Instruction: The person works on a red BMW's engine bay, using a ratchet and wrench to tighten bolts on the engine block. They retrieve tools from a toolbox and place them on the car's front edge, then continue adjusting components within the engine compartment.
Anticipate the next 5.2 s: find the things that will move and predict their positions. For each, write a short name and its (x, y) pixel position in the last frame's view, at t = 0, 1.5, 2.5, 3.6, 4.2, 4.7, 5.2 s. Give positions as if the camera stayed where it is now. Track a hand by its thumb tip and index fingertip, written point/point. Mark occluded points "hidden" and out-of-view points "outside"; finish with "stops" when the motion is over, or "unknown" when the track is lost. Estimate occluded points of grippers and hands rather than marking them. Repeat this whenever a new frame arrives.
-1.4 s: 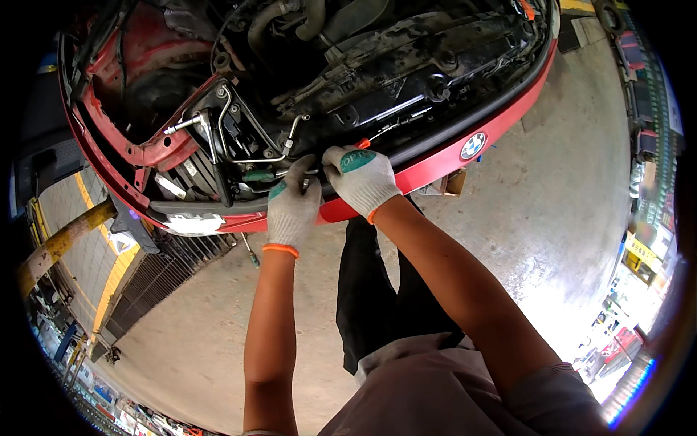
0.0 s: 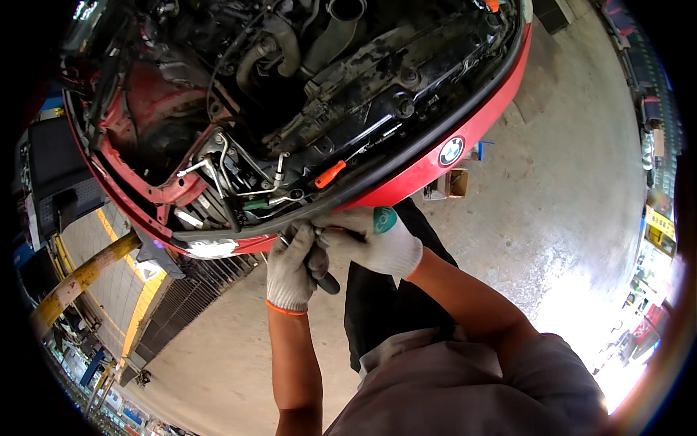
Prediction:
black-handled socket driver: (310, 265) (552, 299) (234, 357) (107, 159) (105, 95) (139, 21) outside
left hand: (304, 224)/(313, 228) (555, 312)/(536, 266) (236, 378)/(235, 358) (93, 191)/(101, 169) (95, 114)/(106, 100) (124, 31)/(132, 20) outside
right hand: (326, 240)/(316, 219) (588, 279)/(564, 286) (279, 295)/(263, 280) (143, 105)/(130, 108) (127, 64)/(122, 63) (167, 1)/(169, 6) outside

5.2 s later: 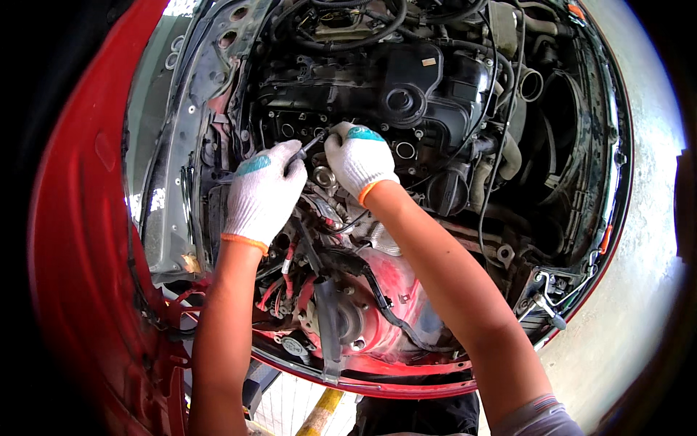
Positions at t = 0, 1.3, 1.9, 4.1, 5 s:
black-handled socket driver: (302, 152) (306, 137) (301, 139) (302, 135) (381, 295)
left hand: (297, 161)/(290, 145) (274, 146)/(274, 147) (285, 147)/(284, 147) (302, 131)/(300, 123) (351, 317)/(363, 286)
right hand: (334, 134)/(336, 137) (296, 128)/(284, 151) (296, 132)/(279, 151) (426, 331)/(427, 323) (440, 292)/(430, 274)

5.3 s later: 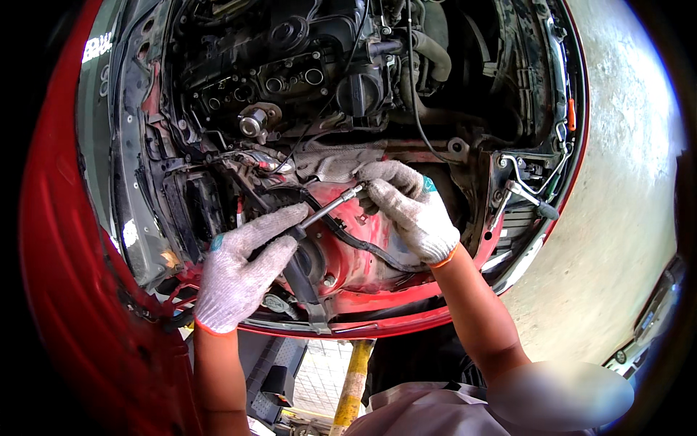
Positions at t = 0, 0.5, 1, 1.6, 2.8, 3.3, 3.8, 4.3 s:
black-handled socket driver: (316, 216) (279, 200) (235, 141) (235, 124) (228, 118) (226, 122) (230, 123) (233, 124)
left hand: (289, 244)/(297, 213) (258, 223)/(264, 198) (230, 156)/(227, 144) (229, 132)/(230, 124) (213, 138)/(206, 127) (209, 144)/(206, 134) (219, 143)/(215, 134) (222, 140)/(222, 131)
right hand: (373, 188)/(359, 176) (326, 162)/(315, 157) (253, 106)/(247, 111) (257, 106)/(258, 110) (217, 118)/(213, 142) (215, 120)/(216, 143) (219, 117)/(216, 137) (371, 193)/(365, 190)

